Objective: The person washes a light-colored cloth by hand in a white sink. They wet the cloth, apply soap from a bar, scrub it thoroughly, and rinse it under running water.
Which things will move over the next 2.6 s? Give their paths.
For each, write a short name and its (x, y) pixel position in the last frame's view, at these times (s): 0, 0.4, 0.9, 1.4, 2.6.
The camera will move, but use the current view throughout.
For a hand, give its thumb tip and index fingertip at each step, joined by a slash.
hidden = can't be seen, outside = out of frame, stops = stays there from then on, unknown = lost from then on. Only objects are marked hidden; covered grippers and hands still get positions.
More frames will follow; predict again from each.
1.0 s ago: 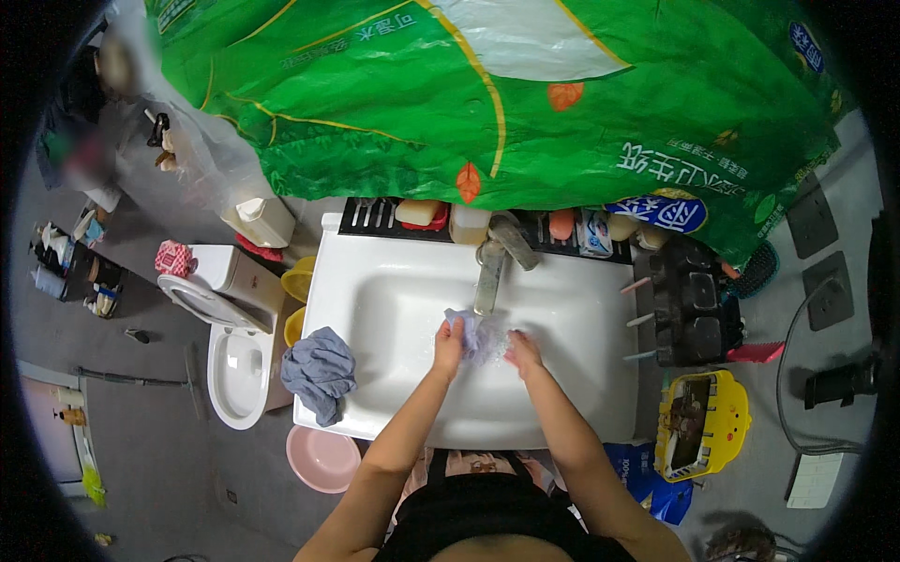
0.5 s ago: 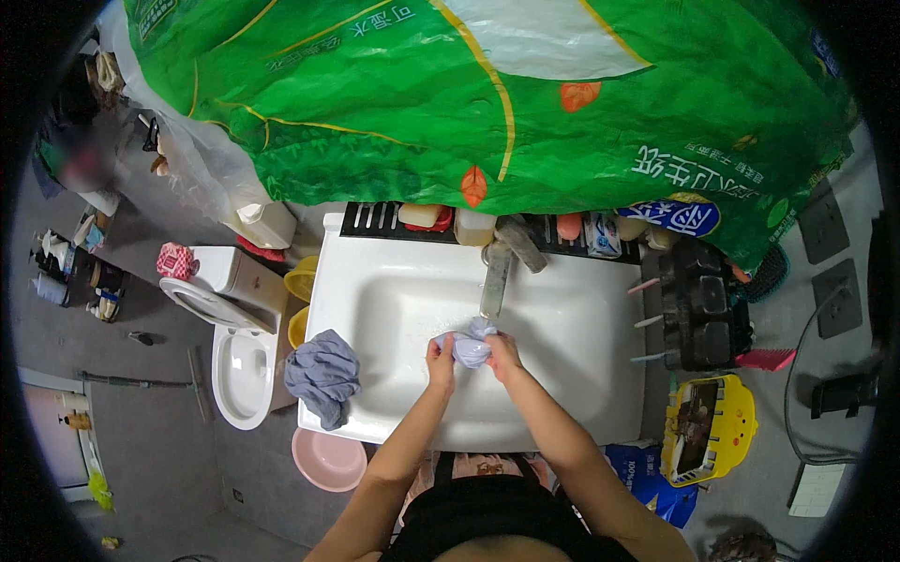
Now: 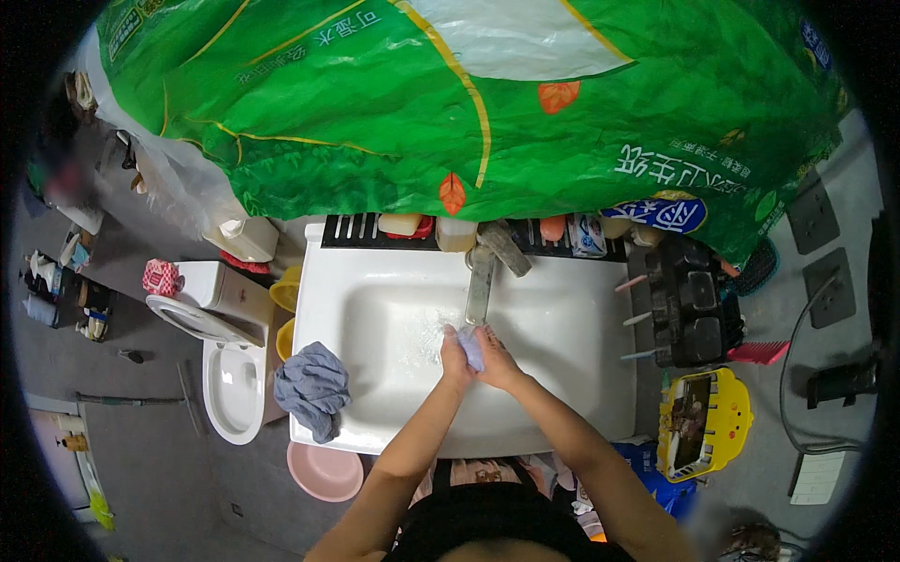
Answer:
left hand: (448, 327)/(466, 328) (469, 342)/(477, 345) (462, 357)/(461, 346) (471, 349)/(456, 331) (457, 334)/(462, 340)
right hand: (475, 366)/(479, 329) (474, 348)/(467, 336) (457, 362)/(462, 358) (475, 346)/(470, 344) (487, 330)/(476, 325)

